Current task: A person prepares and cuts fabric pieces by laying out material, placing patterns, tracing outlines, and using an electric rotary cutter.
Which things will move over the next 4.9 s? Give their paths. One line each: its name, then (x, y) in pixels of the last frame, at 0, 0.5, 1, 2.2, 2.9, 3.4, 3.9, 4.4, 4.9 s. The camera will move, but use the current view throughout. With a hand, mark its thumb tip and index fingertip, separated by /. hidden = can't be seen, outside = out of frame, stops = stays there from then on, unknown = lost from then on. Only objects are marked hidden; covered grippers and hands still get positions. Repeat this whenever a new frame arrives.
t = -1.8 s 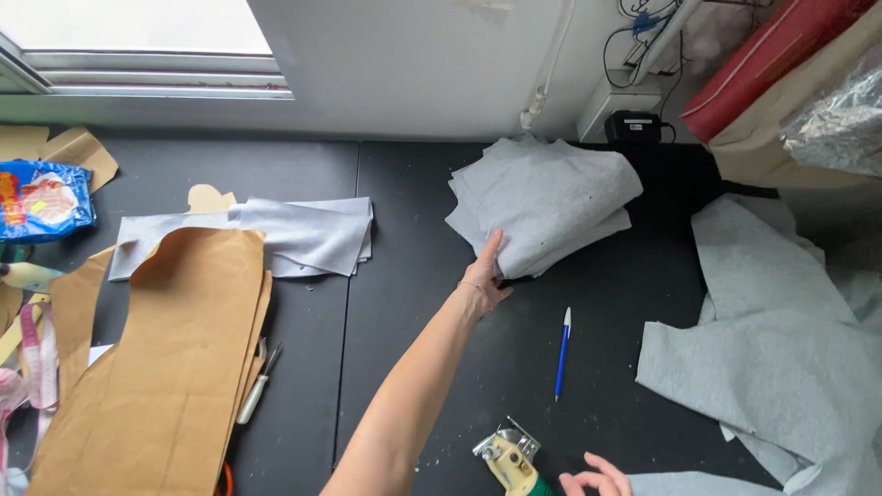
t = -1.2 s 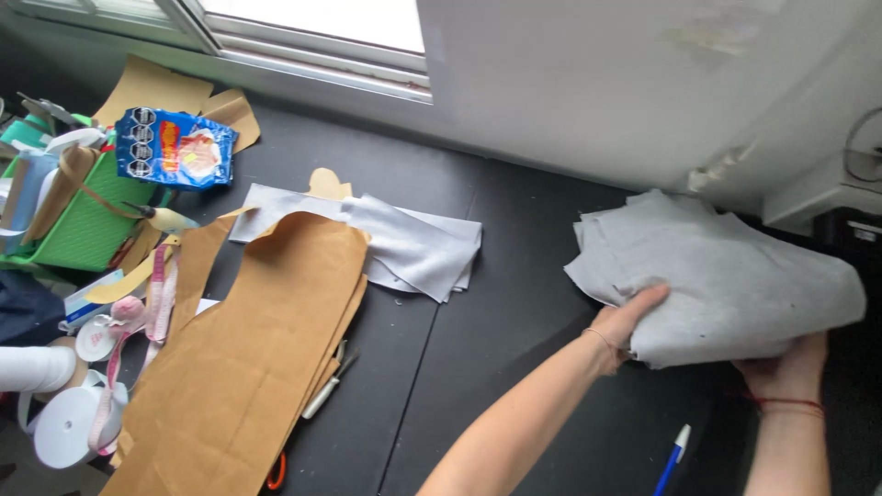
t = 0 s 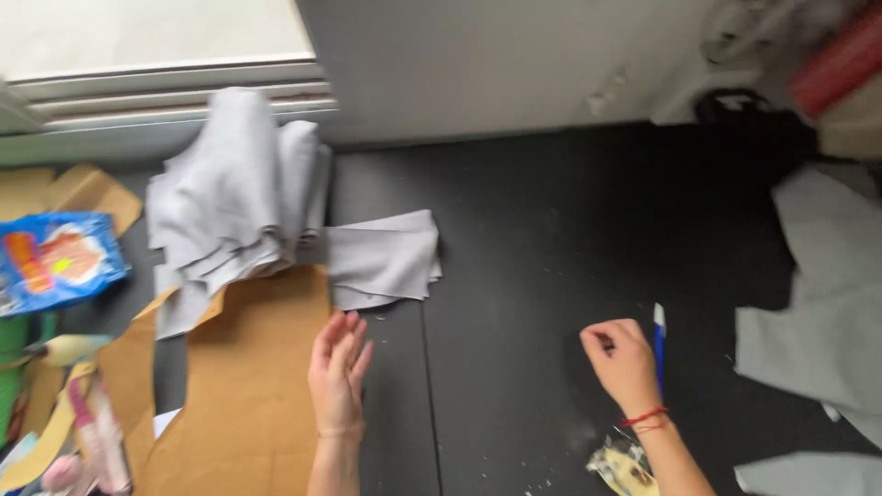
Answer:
green electric rotary cutter: (627, 473) (627, 473) (619, 466) outside stops
blue pen with white cap: (660, 344) (660, 344) (660, 344) (617, 323) (494, 324) stops
large grey fabric sheet: (824, 324) (824, 324) (824, 324) (824, 324) (806, 323) (778, 324) (729, 301) (784, 300) (738, 355)
left hand: (349, 336)/(339, 318) outside/(588, 479) outside outside (818, 352)/(789, 343) (589, 423)/(579, 435) (552, 455)/(531, 451) (616, 401)/(616, 374) outside/(592, 475)
right hand: (584, 337)/(581, 338) (724, 419)/(726, 409) outside/(676, 495) (629, 367)/(625, 349) outside (879, 493)/(856, 470) (864, 382)/(840, 386) unknown

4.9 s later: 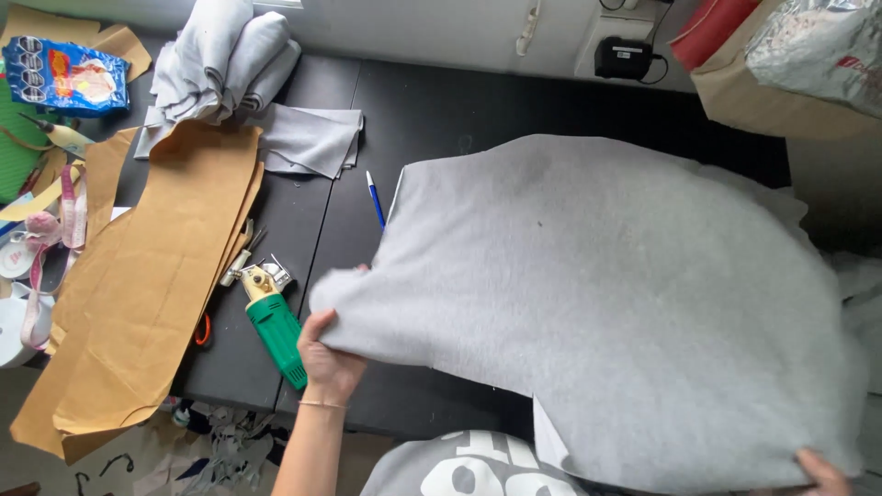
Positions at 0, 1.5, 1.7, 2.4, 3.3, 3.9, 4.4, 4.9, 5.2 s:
large grey fabric sheet: (593, 296) (585, 227) (587, 256) (580, 271) (551, 265) (569, 274) (583, 276) (577, 275) (568, 280)
left hand: (334, 305)/(347, 268) (308, 266)/(316, 248) (346, 315)/(343, 307) (347, 355)/(326, 358) (341, 372)/(319, 377) (344, 374)/(323, 378) (351, 384)/(330, 383) (347, 396)/(338, 389) (336, 420)/(327, 417)

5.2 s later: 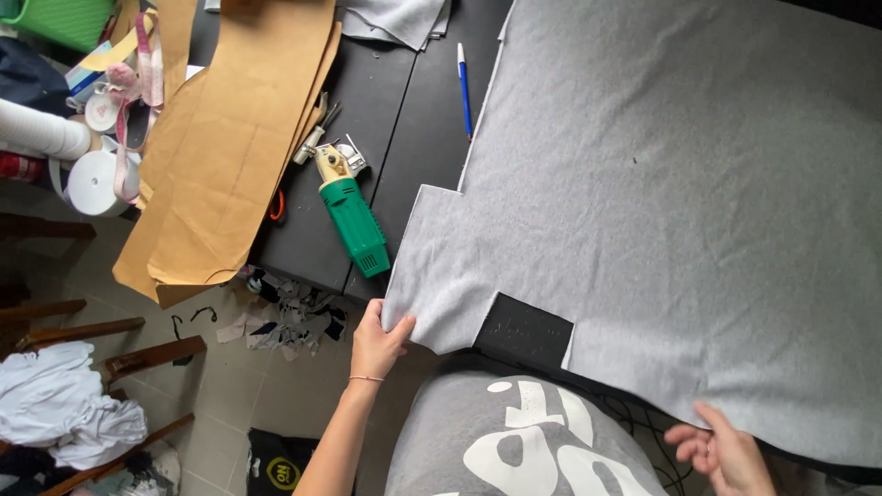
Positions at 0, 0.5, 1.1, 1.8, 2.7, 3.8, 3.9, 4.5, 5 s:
blue pen with white cap: (464, 91) (464, 91) (464, 91) (449, 77) (625, 275) (671, 284) (720, 276) outside outside
large grey fabric sheet: (675, 214) (658, 198) (695, 197) stops
long brown paper pattern: (237, 145) (237, 145) (237, 145) (237, 145) (235, 127) (481, 171) (504, 228) (720, 147) (712, 139)
left hand: (412, 317)/(401, 313) (429, 343)/(468, 301) (471, 281)/(467, 273) (294, 184)/(292, 166) (259, 191)/(251, 176) (361, 127)/(406, 154) (457, 126)/(491, 157) (539, 81)/(551, 62) (557, 8)/(540, 40)
right hand: (695, 408)/(683, 424) (561, 323)/(568, 322) (501, 253)/(503, 251) (449, 115)/(464, 128) (591, 258)/(583, 258) (630, 249)/(633, 209) (706, 248)/(690, 191) outside outside

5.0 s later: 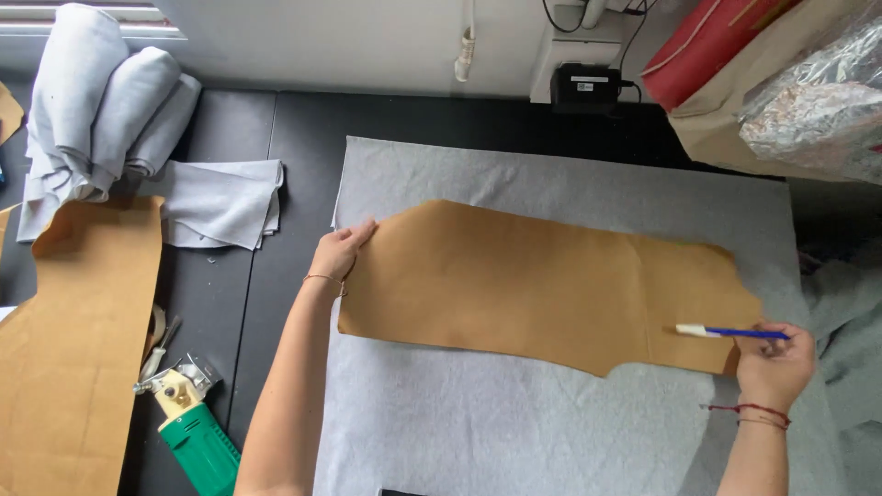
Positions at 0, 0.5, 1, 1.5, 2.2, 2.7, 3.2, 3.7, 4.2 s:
blue pen with white cap: (733, 332) (698, 268) (688, 268) (688, 266) outside outside outside outside outside
long brown paper pattern: (544, 292) (537, 227) (540, 223) (535, 226) (507, 228) stops
rounded brown paper hood pattern: hidden hidden hidden hidden hidden hidden (40, 427) (116, 370) outside
long creased brown paper pattern: (72, 358) (72, 358) (72, 358) (72, 358) (72, 358) (72, 358) (13, 366) (79, 336) outside
left hand: (370, 220)/(365, 243) (352, 195)/(373, 185) (354, 200)/(360, 159) (441, 212)/(425, 177) (414, 433)/(397, 394) outside outside (107, 441)/(79, 447) outside
right hand: (739, 326)/(768, 326) (711, 254)/(730, 260) (711, 255)/(724, 260) (716, 258)/(723, 261) (487, 453)/(507, 461) (465, 488)/(470, 465) (485, 461)/(493, 437) (490, 463)/(498, 439) (475, 477)/(485, 454)

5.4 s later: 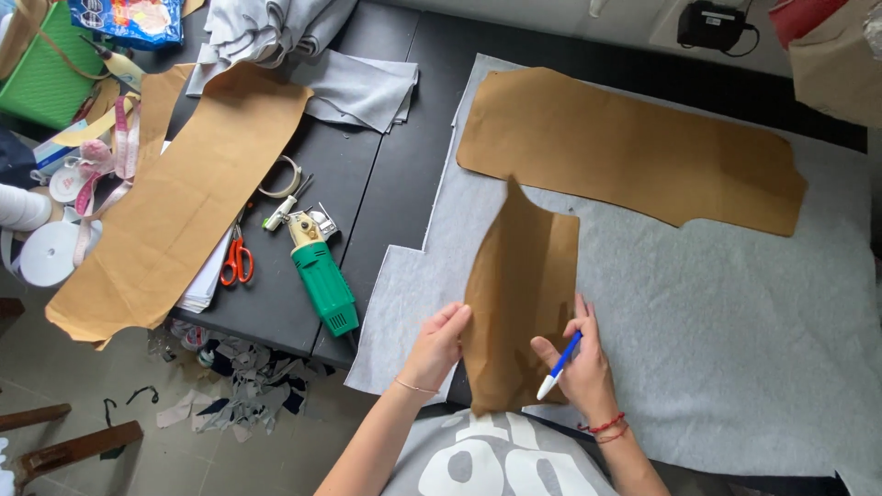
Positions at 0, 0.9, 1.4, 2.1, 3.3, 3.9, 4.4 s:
blue pen with white cap: (560, 365) (730, 353) (703, 346) (698, 342) (810, 435) (707, 396) (689, 403)
rounded brown paper hood pattern: (521, 296) (596, 262) (585, 262) (585, 259) (612, 215) (585, 276) (579, 291)
left hand: (468, 311)/(480, 315) (436, 242)/(437, 238) (438, 267)/(430, 258) (442, 265)/(435, 266) (431, 270)/(461, 265) (438, 298)/(429, 294) (429, 309)/(419, 315)
right hand: (542, 342)/(570, 343) (717, 330)/(740, 334) (710, 340)/(733, 350) (704, 335)/(741, 343) (743, 360)/(779, 351) (697, 376)/(732, 389) (692, 387)/(717, 397)

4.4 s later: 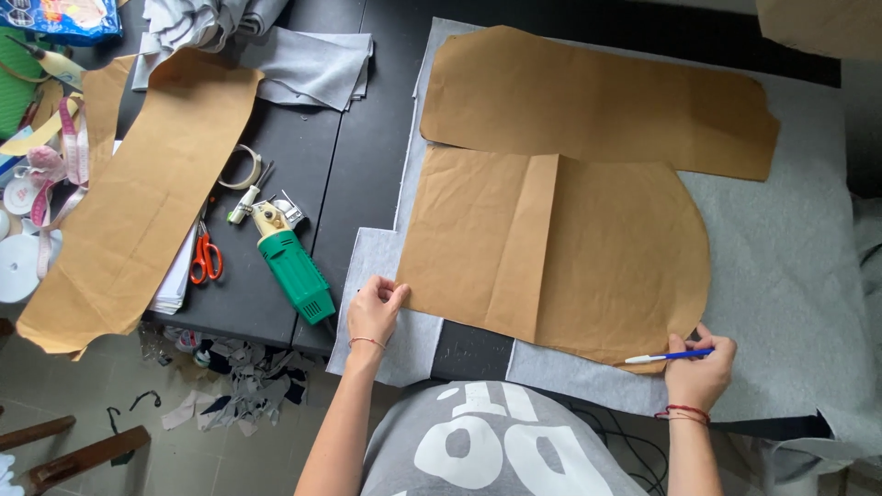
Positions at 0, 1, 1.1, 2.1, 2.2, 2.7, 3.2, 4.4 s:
blue pen with white cap: (671, 355) (673, 336) (671, 335) (674, 334) (672, 332) (668, 330) (666, 330) (680, 337)
rounded brown paper hood pattern: (554, 255) (551, 231) (554, 232) (558, 242) (560, 241) (556, 242) (555, 244) (564, 243)
left hand: (405, 288)/(395, 295) (389, 278)/(383, 286) (391, 276)/(384, 284) (403, 279)/(392, 289) (403, 279)/(392, 290) (403, 283)/(388, 288) (403, 283)/(392, 285) (554, 294)/(557, 252)
right hand: (673, 340)/(698, 347) (681, 324)/(705, 333) (678, 324)/(701, 332) (684, 331)/(702, 334) (684, 332)/(702, 334) stops

